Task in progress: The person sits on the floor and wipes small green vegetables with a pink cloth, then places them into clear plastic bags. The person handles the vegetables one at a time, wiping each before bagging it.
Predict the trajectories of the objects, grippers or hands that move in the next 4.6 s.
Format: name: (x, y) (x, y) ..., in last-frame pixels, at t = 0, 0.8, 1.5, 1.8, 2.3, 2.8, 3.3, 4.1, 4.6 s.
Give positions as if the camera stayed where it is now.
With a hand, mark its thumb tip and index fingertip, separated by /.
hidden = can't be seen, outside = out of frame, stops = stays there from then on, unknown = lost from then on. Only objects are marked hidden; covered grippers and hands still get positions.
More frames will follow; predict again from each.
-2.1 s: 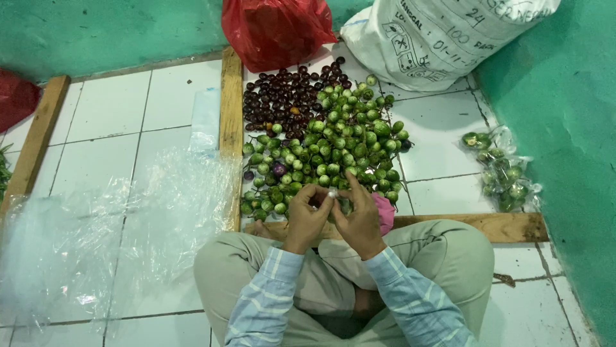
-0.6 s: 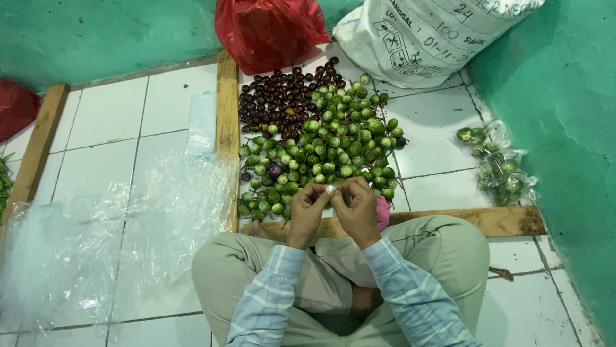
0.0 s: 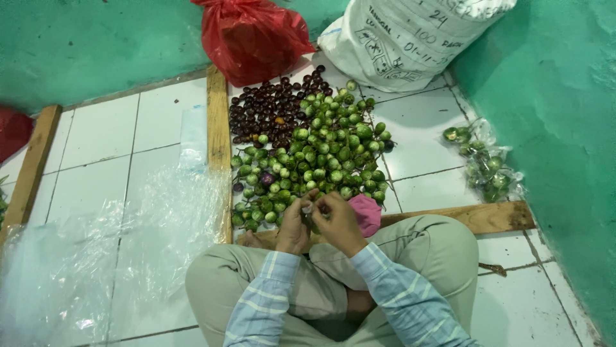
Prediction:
small knotted clear bag of green eggplants: (309, 213) (320, 209) (448, 150) (472, 141) (467, 139) (460, 136) stops
pink cloth: (365, 214) (365, 214) (365, 214) (365, 214) (365, 214) (365, 214) (358, 213) (323, 206) (318, 204)
left hand: (313, 200)/(317, 195) (309, 195)/(313, 194) (318, 198)/(326, 200) (347, 194)/(350, 190) (464, 139)/(463, 133) (456, 147)/(453, 132) (315, 222)/(314, 213) (321, 207)/(322, 204) (298, 196)/(297, 194)
right hand: (314, 211)/(314, 210) (319, 226)/(322, 199) (445, 145)/(457, 140) (482, 132)/(496, 138) (474, 137)/(486, 143) (468, 139)/(491, 126) (358, 195)/(370, 186) (313, 204)/(330, 192) (323, 203)/(323, 203)

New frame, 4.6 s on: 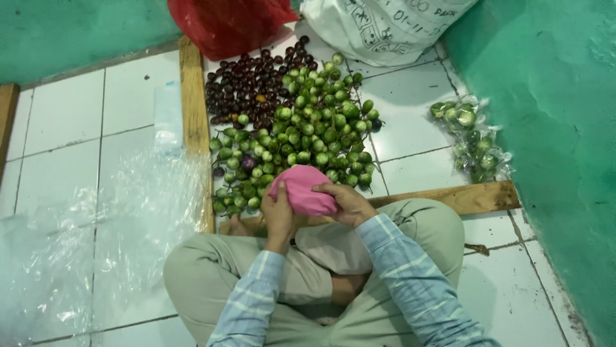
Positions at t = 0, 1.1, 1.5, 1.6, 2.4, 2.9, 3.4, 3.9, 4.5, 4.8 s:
pink cloth: (304, 190) (360, 156) (364, 154) (363, 155) (319, 155) (328, 162) (328, 169) (337, 169) (320, 192) (301, 226)
small round green eggplant: hidden hidden hidden hidden hidden (311, 172) (307, 183) (318, 173) (304, 197) (304, 204)
left hand: (283, 181)/(282, 178) (302, 167)/(293, 153) (327, 162)/(318, 158) (326, 164)/(322, 164) (330, 157)/(327, 143) (315, 177)/(312, 161) (317, 189)/(315, 173) (312, 182)/(312, 167) (306, 206)/(300, 190) (300, 222)/(296, 206)
right hand: (310, 188)/(310, 188) (362, 157)/(364, 150) (368, 152)/(366, 149) (368, 152)/(366, 150) (328, 153)/(330, 129) (327, 157)/(319, 156) (337, 159)/(328, 170) (324, 173)/(321, 161) (323, 182)/(316, 195) (294, 226)/(291, 201)

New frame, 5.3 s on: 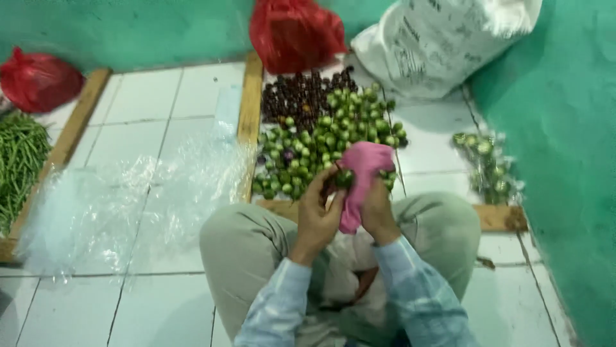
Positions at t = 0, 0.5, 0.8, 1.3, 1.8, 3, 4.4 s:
pink cloth: (362, 178) (366, 124) (353, 123) (350, 133) (342, 132) (388, 120) (345, 135)
small round green eggplant: (344, 178) (350, 124) hidden hidden hidden (325, 207) (322, 188)
left hand: (342, 190)/(338, 166) (352, 135)/(352, 110) (351, 138)/(352, 119) (346, 136)/(344, 118) (335, 135)/(338, 127) (326, 203)/(319, 207) (342, 147)/(342, 135)
right hand: (357, 183)/(354, 173) (374, 116)/(365, 133) (356, 117)/(348, 124) (344, 128)/(343, 139) (339, 133)/(343, 121) (372, 124)/(372, 119) (348, 129)/(340, 139)

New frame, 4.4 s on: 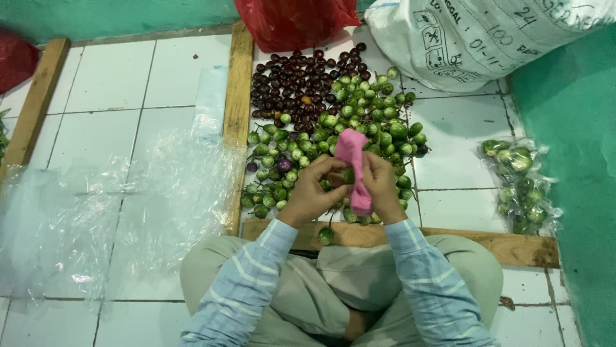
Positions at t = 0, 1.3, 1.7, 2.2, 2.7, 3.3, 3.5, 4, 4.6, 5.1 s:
pink cloth: (354, 167) (349, 165) (363, 160) (367, 158) (335, 165) (351, 165) (353, 166) (341, 164) (347, 169) (383, 155)
small round green eggplant: (344, 175) hidden (328, 176) (327, 168) hidden hidden hidden hidden (334, 174) hidden
left hand: (351, 187)/(351, 171) (341, 171)/(342, 159) (343, 178)/(332, 149) (339, 165)/(335, 156) (338, 172)/(338, 170) (349, 172)/(346, 158) (345, 172)/(343, 161) (329, 164)/(330, 161) (347, 177)/(341, 164) (320, 218)/(309, 222)
right hand: (358, 160)/(348, 170) (350, 163)/(347, 175) (363, 148)/(343, 163) (380, 149)/(362, 167) (342, 167)/(340, 165) (341, 166)/(341, 177) (350, 161)/(351, 176) (334, 168)/(344, 171) (350, 163)/(341, 165) (388, 142)/(378, 158)

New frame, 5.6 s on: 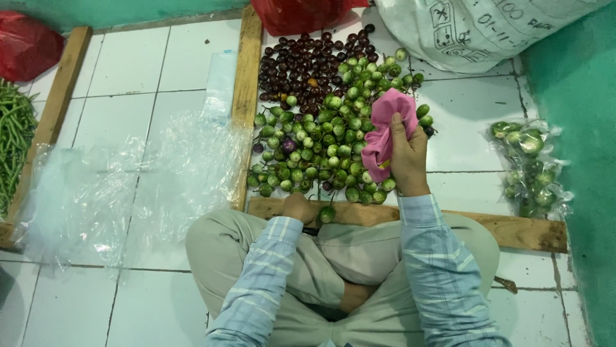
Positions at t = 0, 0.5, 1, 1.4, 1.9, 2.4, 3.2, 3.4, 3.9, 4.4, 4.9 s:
pink cloth: (388, 130) (370, 128) (371, 123) (338, 130) (366, 122) (358, 127) (370, 125) (358, 128) (365, 131) (344, 132) (355, 150)
small pale green eggplant: hidden hidden (344, 121) (344, 120) (344, 118) (347, 128) (340, 126) (341, 128) (347, 133) (339, 145) (332, 156)
left hand: (317, 207)/(308, 217) (355, 156)/(348, 143) (346, 120)/(341, 112) (334, 138)/(338, 135) (337, 123)/(341, 110) (342, 124)/(346, 118) (336, 120)/(347, 114) (341, 125)/(340, 116) (352, 134)/(351, 123) (332, 134)/(341, 136) (335, 149)/(332, 148)
right hand: (396, 115)/(386, 134) (370, 123)/(365, 132) (379, 118)/(369, 122) (337, 131)/(339, 126) (355, 107)/(349, 116) (359, 112)/(354, 133) (375, 102)/(358, 106) (350, 119)/(341, 123) (369, 108)/(352, 115) (328, 138)/(345, 132) (345, 135)/(349, 147)

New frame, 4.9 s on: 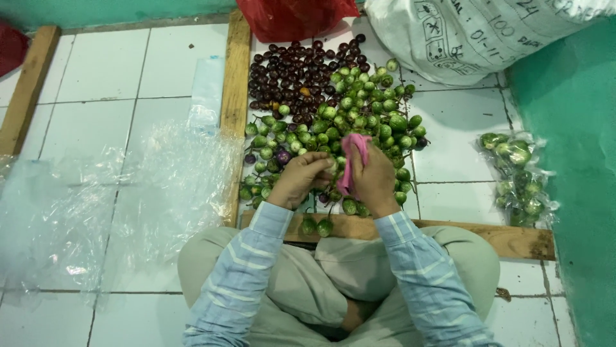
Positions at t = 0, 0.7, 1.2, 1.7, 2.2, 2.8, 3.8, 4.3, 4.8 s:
pink cloth: (353, 161) (349, 224) (354, 209) stops
small pale green eggplant: (331, 168) hidden hidden hidden (170, 195) (135, 197) (319, 157) (323, 157) (330, 167)
small clear plastic bag: hidden hidden hidden hidden (173, 192) (162, 192) (339, 167) (345, 161) (333, 164)
left hand: (335, 161)/(331, 159) (302, 188)/(293, 179) (164, 195)/(153, 195) (173, 198)/(164, 199) (166, 194)/(168, 196) (146, 188)/(150, 187) (327, 156)/(329, 151) (332, 158)/(330, 135) (327, 150)/(331, 150)
right hand: (347, 148)/(350, 159) (319, 199)/(327, 186) (172, 198)/(175, 190) (159, 189)/(173, 173) (166, 189)/(171, 184) (163, 177)/(167, 174) (354, 173)/(348, 160) (356, 147)/(354, 146) (338, 164)/(338, 151)

